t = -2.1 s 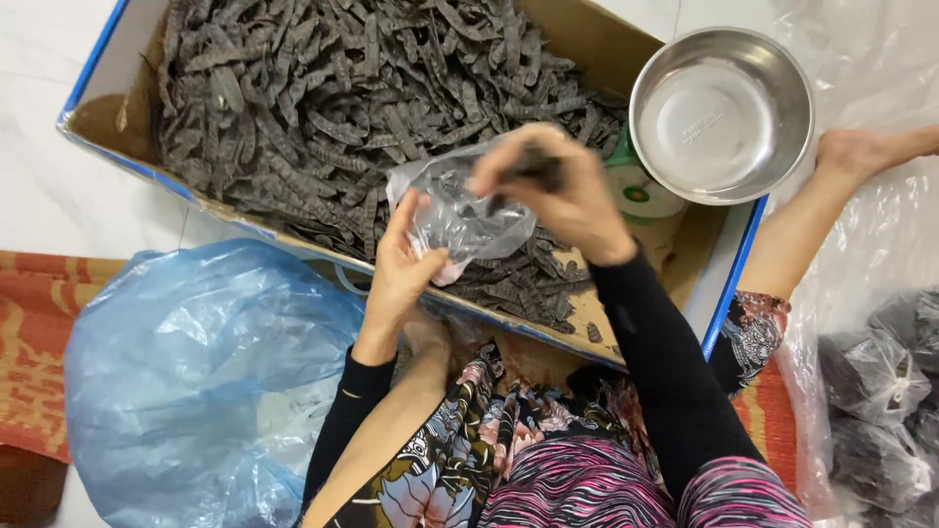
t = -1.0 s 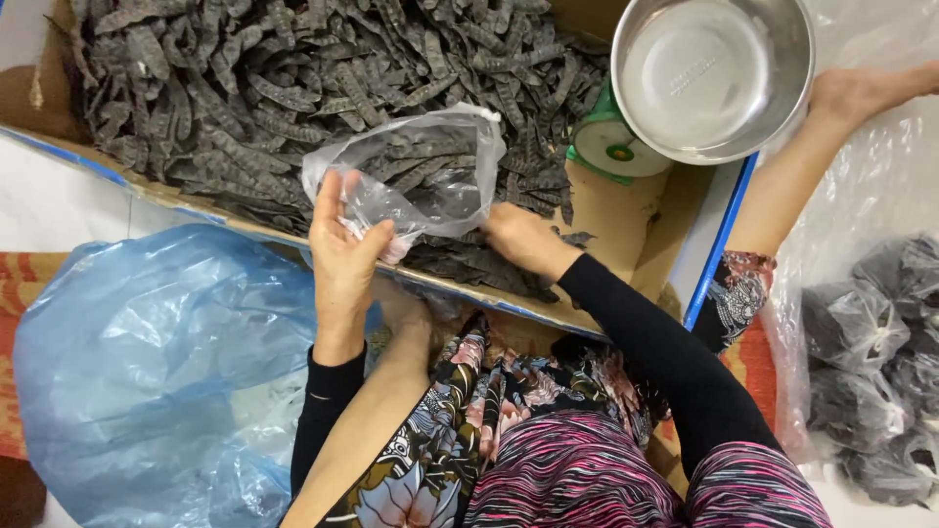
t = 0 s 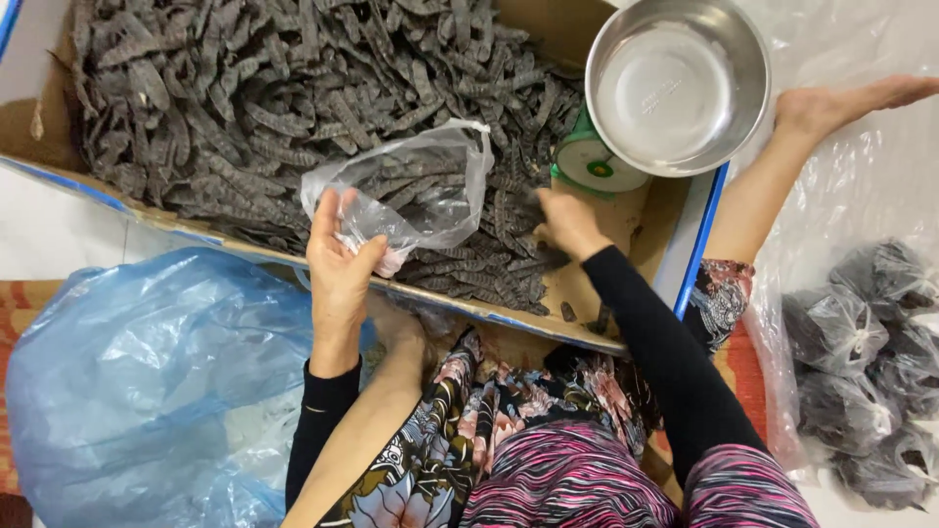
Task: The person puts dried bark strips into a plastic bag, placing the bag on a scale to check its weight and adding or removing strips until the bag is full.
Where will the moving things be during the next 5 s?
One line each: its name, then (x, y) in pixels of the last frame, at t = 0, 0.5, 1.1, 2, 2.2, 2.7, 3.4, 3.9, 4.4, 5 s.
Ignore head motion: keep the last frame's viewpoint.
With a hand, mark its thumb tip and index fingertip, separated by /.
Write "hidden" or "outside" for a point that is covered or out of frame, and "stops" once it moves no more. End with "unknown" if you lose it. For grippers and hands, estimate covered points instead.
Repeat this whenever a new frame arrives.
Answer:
small clear plastic bag: (402, 191) (399, 201) (402, 208) (403, 207) (407, 211) (404, 222) (377, 192) stops
handful of dried bark strips: hidden hidden hidden (533, 217) (531, 202) (390, 198) (387, 173) hidden hidden hidden
handful of dried bark strips: hidden hidden hidden hidden hidden hidden hidden hidden (537, 204) (520, 245)
left hand: (381, 239)/(332, 190) (380, 247)/(329, 198) (377, 248)/(329, 201) (380, 249)/(317, 193) (384, 251)/(316, 191) (387, 256)/(316, 189) (367, 245)/(289, 186) stops
right hand: (542, 227)/(541, 197) (556, 227)/(556, 200) (510, 231)/(523, 192) (527, 234)/(535, 209) (518, 224)/(520, 203) (409, 210)/(391, 184) (442, 158)/(421, 130) (482, 253)/(502, 228) (524, 215)/(529, 213) (517, 264)/(521, 239)

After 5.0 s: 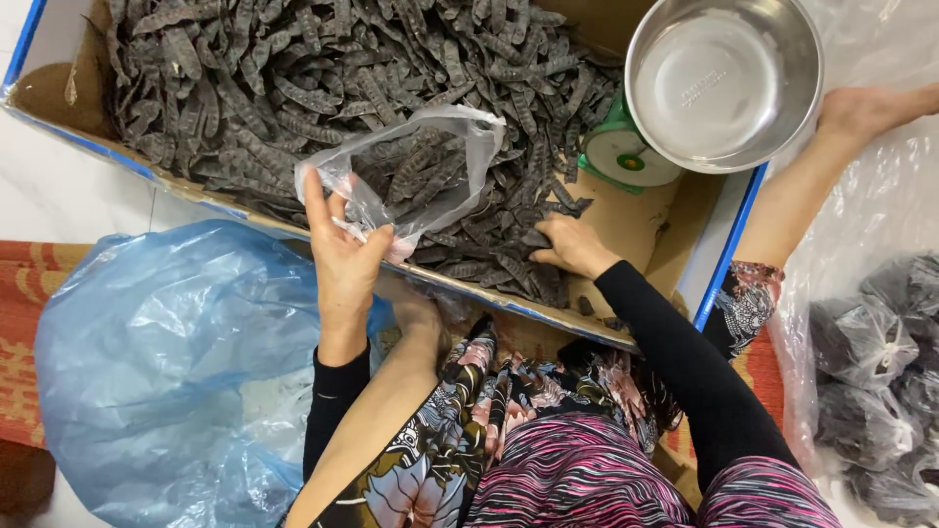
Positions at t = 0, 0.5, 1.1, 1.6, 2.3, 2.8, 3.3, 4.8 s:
handful of dried bark strips: (538, 238) (526, 178) (380, 184) hidden hidden hidden hidden hidden
right hand: (534, 257)/(539, 232) (513, 202)/(515, 173) (410, 198)/(386, 167) (655, 221)/(653, 220) (530, 239)/(558, 223) (546, 221)/(561, 214) (548, 228)/(559, 217) (543, 234)/(541, 213)

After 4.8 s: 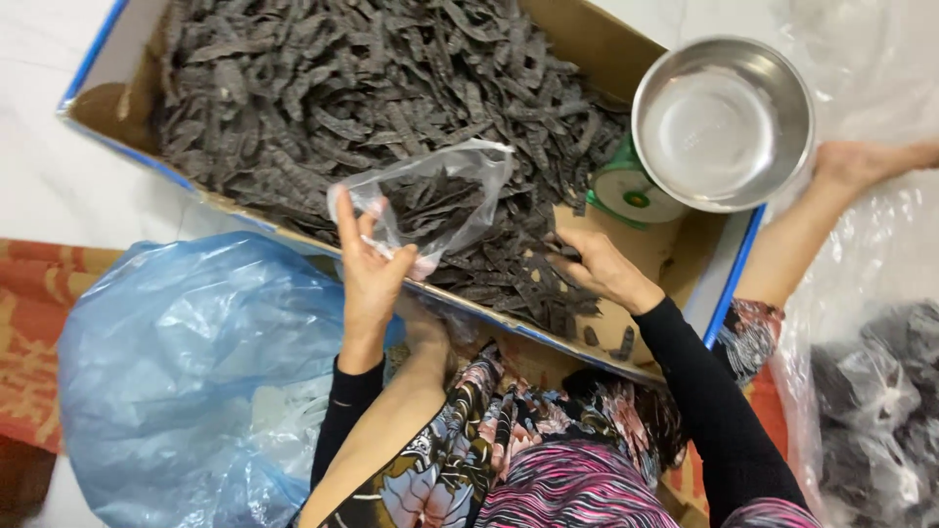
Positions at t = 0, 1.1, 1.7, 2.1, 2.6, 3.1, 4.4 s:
small clear plastic bag: (425, 201) (410, 218) (415, 211) (411, 212) (416, 215) (411, 209) (409, 210)
handful of dried bark strips: (559, 248) hidden hidden hidden (552, 272) (557, 292) (594, 256)
left hand: (409, 251)/(337, 189) (394, 263)/(321, 205) (397, 256)/(321, 197) (395, 257)/(318, 198) (398, 263)/(326, 203) stops
right hand: (549, 260)/(547, 240) (524, 244)/(528, 238) (539, 264)/(550, 242) (535, 281)/(545, 255) (543, 256)/(544, 258) (552, 316)/(566, 284) (611, 263)/(610, 263)

